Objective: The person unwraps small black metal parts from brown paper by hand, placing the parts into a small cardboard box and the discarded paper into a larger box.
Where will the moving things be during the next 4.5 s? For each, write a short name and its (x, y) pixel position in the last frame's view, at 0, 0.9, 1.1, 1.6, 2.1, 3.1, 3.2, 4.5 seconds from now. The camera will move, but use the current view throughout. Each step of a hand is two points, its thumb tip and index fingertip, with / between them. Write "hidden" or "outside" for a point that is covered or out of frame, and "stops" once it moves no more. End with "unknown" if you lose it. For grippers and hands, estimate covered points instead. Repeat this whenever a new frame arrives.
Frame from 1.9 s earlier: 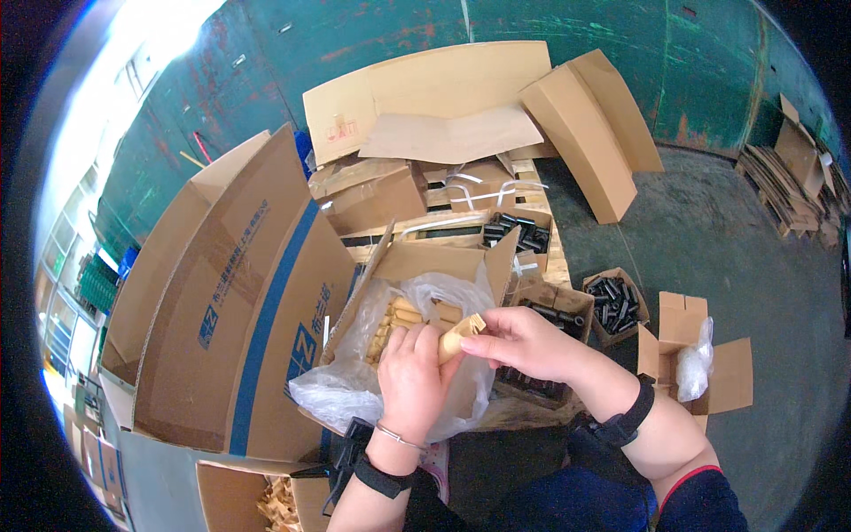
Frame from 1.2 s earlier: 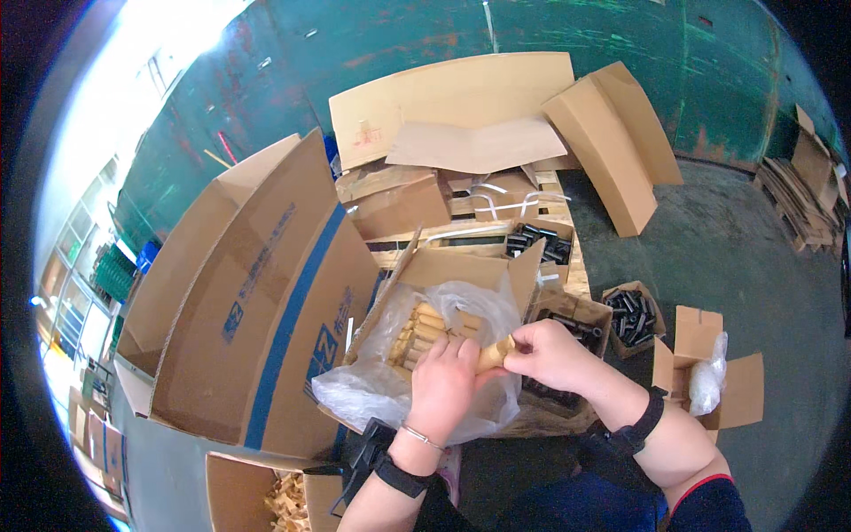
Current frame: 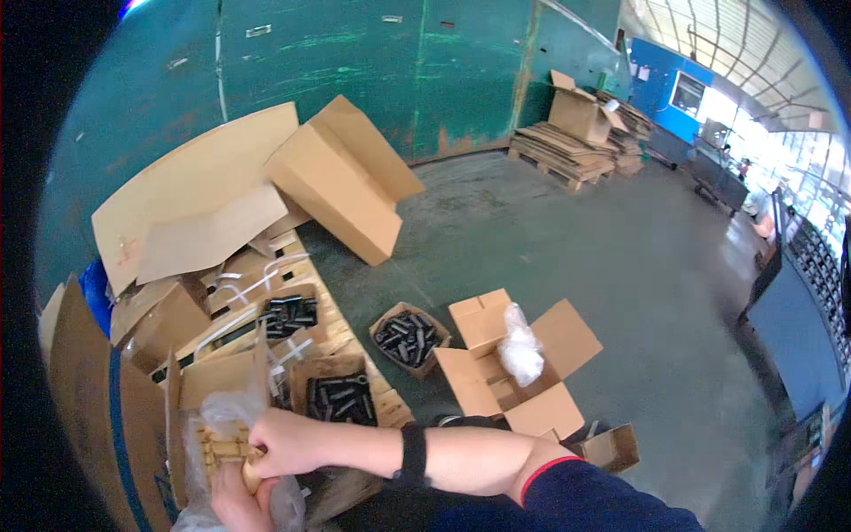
brown paper wrapper: (253, 469) (251, 459) (256, 461) (265, 466) (245, 458) (205, 437) (192, 446) hidden
black metal sleeve: hidden hidden hidden hidden hidden (174, 457) (171, 459) (231, 478)
left hand: (265, 485)/(238, 464) (246, 464)/(221, 455) (262, 471)/(249, 468) (257, 469)/(254, 467) (254, 473)/(250, 474) (161, 467)/(166, 469) (155, 469)/(161, 471) unknown
right hand: (263, 466)/(277, 457) (259, 459)/(270, 455) (264, 462)/(278, 460) (267, 461)/(279, 456) (255, 465)/(263, 460) (246, 413)/(257, 429) (254, 403)/(263, 417) (203, 468)/(192, 449)

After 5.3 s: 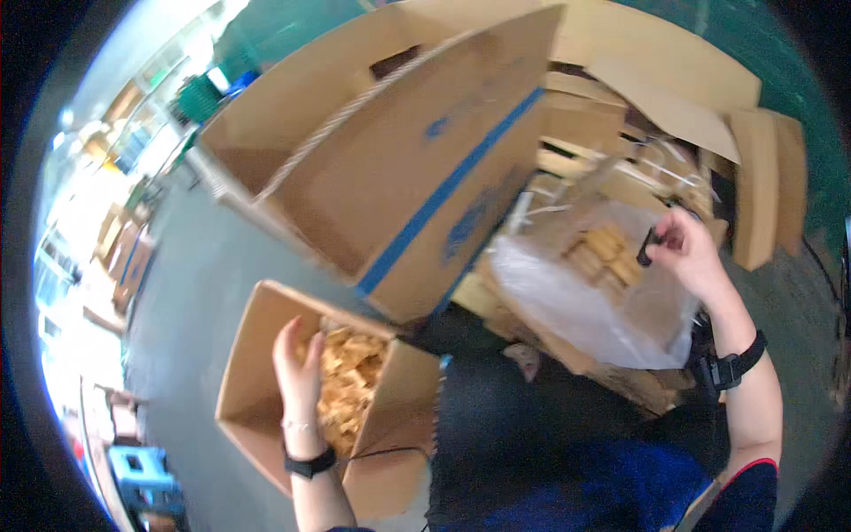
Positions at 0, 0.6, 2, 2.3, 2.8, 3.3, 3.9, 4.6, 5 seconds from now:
black metal sleeve: (649, 247) (685, 325) hidden hidden hidden hidden hidden hidden hidden
brown paper wrapper: hidden hidden (679, 287) (678, 281) (674, 281) (674, 305) (678, 318) (680, 314) (677, 310)
left hand: (316, 343)/(295, 325) (590, 288)/(595, 275) (676, 299)/(672, 273) (667, 290)/(665, 263) (667, 287)/(666, 267) (673, 305)/(672, 275) (674, 320)/(680, 277) (673, 303)/(675, 297) (671, 306)/(682, 299)
right hand: (653, 253)/(661, 237) (678, 333)/(684, 322) (688, 308)/(685, 281) (684, 303)/(687, 280) (677, 309)/(683, 301) (689, 305)/(686, 305) (695, 298)/(690, 296) (690, 304)/(692, 297) (685, 303)/(687, 299)

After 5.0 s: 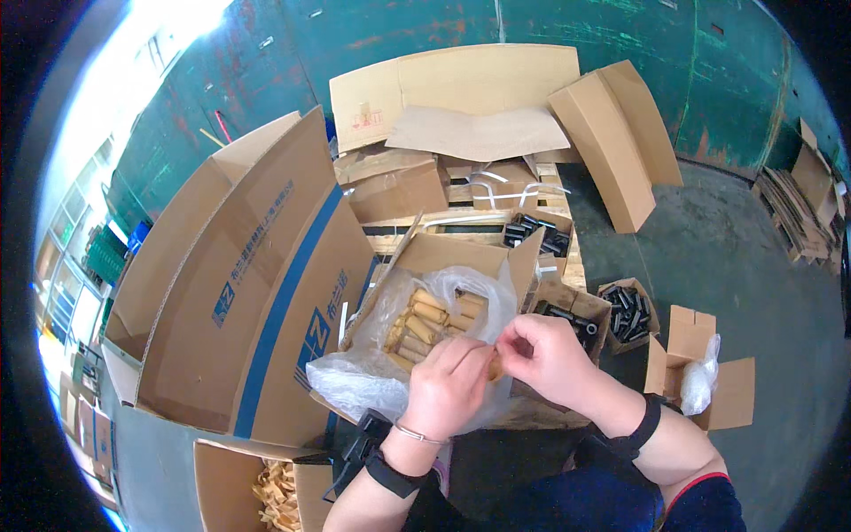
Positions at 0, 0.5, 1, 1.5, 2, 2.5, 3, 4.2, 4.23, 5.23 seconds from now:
brown paper wrapper: (495, 363) (486, 363) (483, 366) (413, 336) (464, 344) (465, 333) (460, 335) (479, 390) (479, 390) (497, 333)
black metal sleeve: hidden hidden hidden hidden hidden hidden (462, 335) (481, 376) (483, 378) (522, 311)
left hand: (485, 362)/(491, 352) (477, 344)/(475, 341) (479, 338)/(484, 357) (403, 301)/(419, 310) (456, 327)/(464, 323) (445, 321)/(476, 352) (435, 317)/(471, 340) (469, 349)/(492, 372) (471, 350)/(493, 375) (468, 334)/(475, 365)
right hand: (503, 351)/(505, 346) (490, 346)/(497, 344) (486, 357)/(498, 363) (460, 432)/(464, 420) (466, 356)/(470, 363) (472, 342)/(470, 363) (482, 339)/(487, 349) (500, 361)/(498, 350) (498, 362)/(498, 350) (529, 300)/(526, 311)

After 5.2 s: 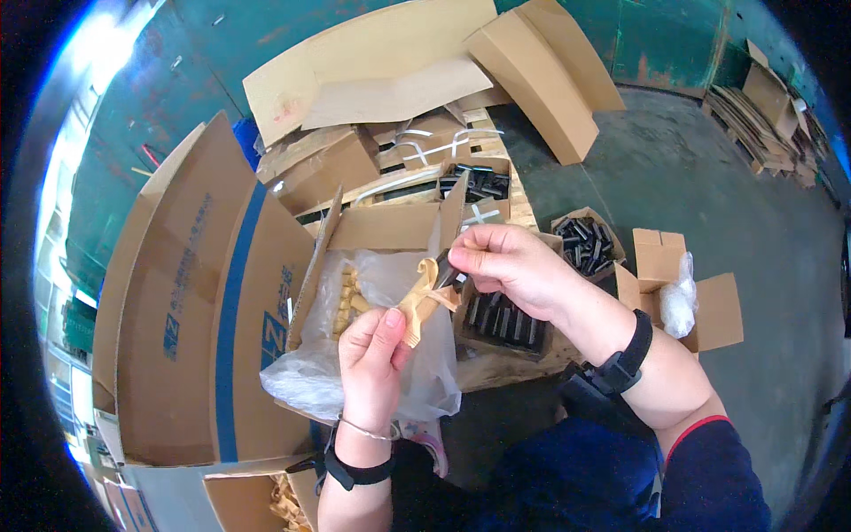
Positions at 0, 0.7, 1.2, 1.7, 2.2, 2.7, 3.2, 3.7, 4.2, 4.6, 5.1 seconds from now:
brown paper wrapper: (422, 301) (348, 273) (390, 276) (343, 293) (253, 516) hidden hidden hidden hidden hidden hidden
large blue-striped carton: (199, 303) (199, 303) (199, 303) (199, 303) (199, 303) (205, 320) (196, 300) stops
cardboard box of paper scraps: (266, 504) (266, 504) (266, 504) (266, 504) (266, 504) (266, 504) (266, 504) outside (256, 523) (244, 511) (244, 511)
left hand: (390, 309)/(406, 341) (332, 300)/(354, 308) (376, 288)/(394, 283) (333, 303)/(350, 295) (252, 523)/(262, 523) (272, 435)/(244, 437) (242, 408)/(214, 417) (340, 497)/(317, 491) (306, 482)/(291, 471) (392, 346)/(394, 327) (369, 310)/(366, 298)
right hand: (451, 257)/(453, 268) (492, 260)/(490, 262) (413, 320)/(401, 291) (379, 368)/(348, 307) (429, 313)/(417, 285) (446, 328)/(441, 305) (442, 321)/(439, 303) (443, 318)/(438, 300) (459, 406)/(452, 382) (457, 429)/(456, 427) (424, 416)/(415, 387)

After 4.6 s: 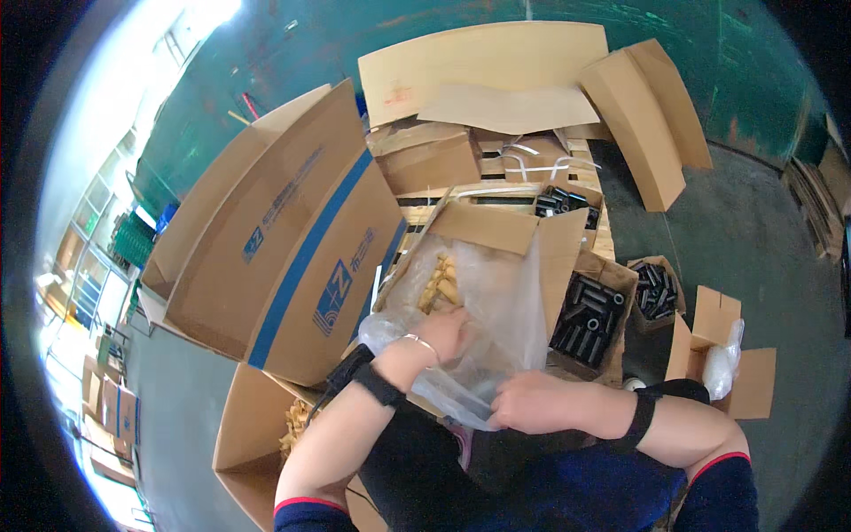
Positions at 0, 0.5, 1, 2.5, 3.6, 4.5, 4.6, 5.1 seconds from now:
brown paper wrapper: hidden hidden (470, 301) (499, 277) (505, 312) (500, 306) (500, 306) (493, 296)
left hand: (466, 332)/(472, 316) (449, 296)/(448, 285) (477, 299)/(475, 260) (461, 279)/(464, 283) (496, 312)/(501, 305) (495, 288)/(510, 299) (494, 286)/(509, 297) (476, 274)/(493, 297)
right hand: (505, 421)/(504, 419) (494, 392)/(490, 366) (520, 317)/(533, 327) (539, 276)/(542, 279) (510, 305)/(514, 298) (502, 302)/(514, 302) (501, 301)/(514, 301) (497, 309)/(509, 300)

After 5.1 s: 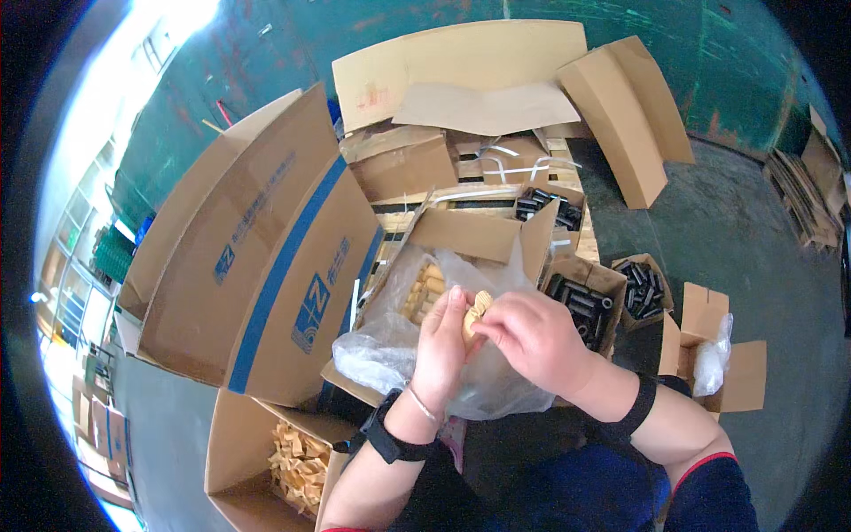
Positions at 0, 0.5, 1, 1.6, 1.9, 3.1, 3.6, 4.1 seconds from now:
brown paper wrapper: (476, 314) (480, 304) (479, 329) (468, 309) (478, 306) (483, 330) (480, 324) (493, 334)
left hand: (457, 291)/(477, 313) (470, 304)/(477, 331) (459, 300)/(484, 328) (444, 302)/(469, 299) (465, 296)/(478, 304) (455, 295)/(490, 293) (449, 295)/(476, 286) (459, 297)/(486, 289)
right hand: (482, 329)/(494, 320) (485, 320)/(494, 315) (492, 336)/(489, 326) (471, 323)/(473, 353) (477, 324)/(480, 352) (503, 352)/(502, 347) (497, 335)/(497, 330) (498, 330)/(498, 331)

